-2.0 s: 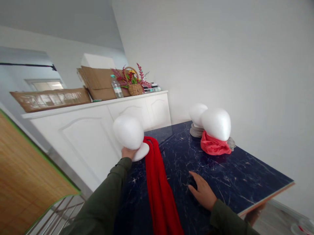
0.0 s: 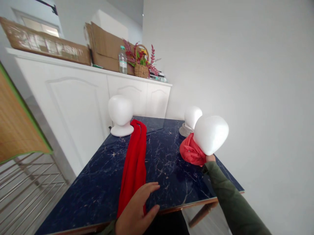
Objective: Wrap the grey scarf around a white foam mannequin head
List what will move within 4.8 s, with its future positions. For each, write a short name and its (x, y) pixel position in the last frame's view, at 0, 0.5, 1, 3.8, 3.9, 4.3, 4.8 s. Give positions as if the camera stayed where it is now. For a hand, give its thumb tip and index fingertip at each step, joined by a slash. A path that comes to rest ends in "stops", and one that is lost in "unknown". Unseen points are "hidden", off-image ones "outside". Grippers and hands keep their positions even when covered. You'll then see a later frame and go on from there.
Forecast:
white foam mannequin head: hidden (183, 155) (186, 156) (186, 156) (187, 156) (186, 151) (109, 129)
pink scarf: hidden (164, 176) (182, 195) (141, 160) stops
left hand: (155, 207)/(159, 187) (178, 196)/(176, 178) (138, 164)/(132, 158) (158, 164)/(159, 148) (167, 173)/(169, 155) (175, 173)/(174, 154) (117, 147)/(110, 144)

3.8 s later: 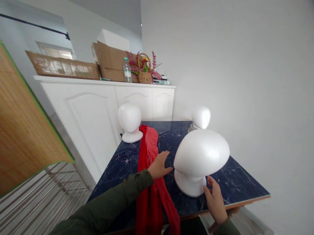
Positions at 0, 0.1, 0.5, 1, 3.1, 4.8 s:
white foam mannequin head: (199, 159) (200, 158) (198, 154) (121, 137) stops
white foam mannequin head: (201, 118) (201, 118) (201, 118) (201, 118) (198, 122) (197, 168)
grey scarf: (193, 129) (193, 129) (193, 129) (193, 129) (193, 136) outside
left hand: (171, 168)/(169, 152) (181, 177)/(181, 158) (189, 177)/(186, 157) (130, 153)/(123, 150) (172, 174)/(172, 164) (188, 215)/(188, 211)
right hand: (204, 185)/(206, 178) (203, 180)/(203, 171) (201, 178)/(199, 169) (197, 178)/(195, 170) (203, 133)/(203, 135) (203, 219)/(201, 224)

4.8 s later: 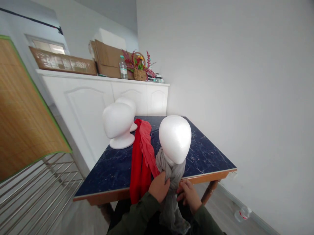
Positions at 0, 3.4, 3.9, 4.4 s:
grey scarf: (172, 180) (159, 217) (158, 154) (153, 149)
left hand: (169, 178)/(169, 177) (148, 231)/(156, 228) (147, 113)/(150, 108) unknown

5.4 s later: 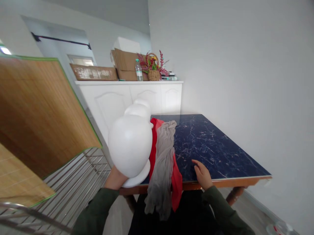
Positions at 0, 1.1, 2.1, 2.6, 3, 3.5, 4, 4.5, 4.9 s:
white foam mannequin head: (130, 149) (122, 144) stops
left hand: (134, 167)/(133, 155) (182, 142)/(184, 144) (179, 143)/(180, 144) (179, 143)/(180, 144) (179, 143)/(180, 144) (179, 143)/(180, 144) (179, 143)/(180, 145) (179, 142)/(180, 143) (181, 141)/(184, 142)
right hand: (195, 166)/(192, 160) (176, 146)/(175, 148) (177, 142)/(173, 146) (176, 142)/(173, 146) (177, 143)/(173, 146) (177, 143)/(173, 146) (177, 142)/(172, 147) (177, 142)/(173, 146) (189, 134)/(182, 131)

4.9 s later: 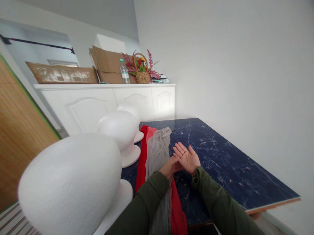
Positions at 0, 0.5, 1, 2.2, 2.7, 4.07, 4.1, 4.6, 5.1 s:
white foam mannequin head: (73, 185) (73, 185) (73, 185) (73, 185) (73, 185) (80, 190) (80, 190) (76, 191) (219, 162)
left hand: (179, 157)/(182, 157) (186, 166)/(184, 162) stops
right hand: (188, 146)/(179, 143) (190, 146)/(178, 146) (183, 149)/(173, 151) (181, 150)/(172, 151) (180, 150)/(172, 152) (185, 162)/(183, 161) (185, 163)/(183, 161) (189, 184)/(188, 174) (215, 200)/(217, 176)

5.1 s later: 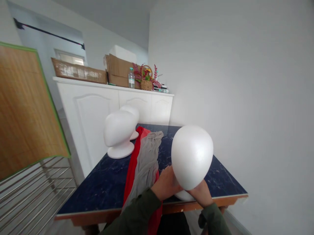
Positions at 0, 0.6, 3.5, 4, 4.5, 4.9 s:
white foam mannequin head: (192, 159) (195, 161) (198, 172) stops
grey scarf: (146, 164) (140, 177) (194, 136) (215, 177) (185, 197) (186, 200)
left hand: (182, 187)/(178, 166) (135, 172)/(135, 176) unknown
right hand: (185, 187)/(190, 170) (190, 191)/(200, 179) (310, 140)/(290, 158) unknown

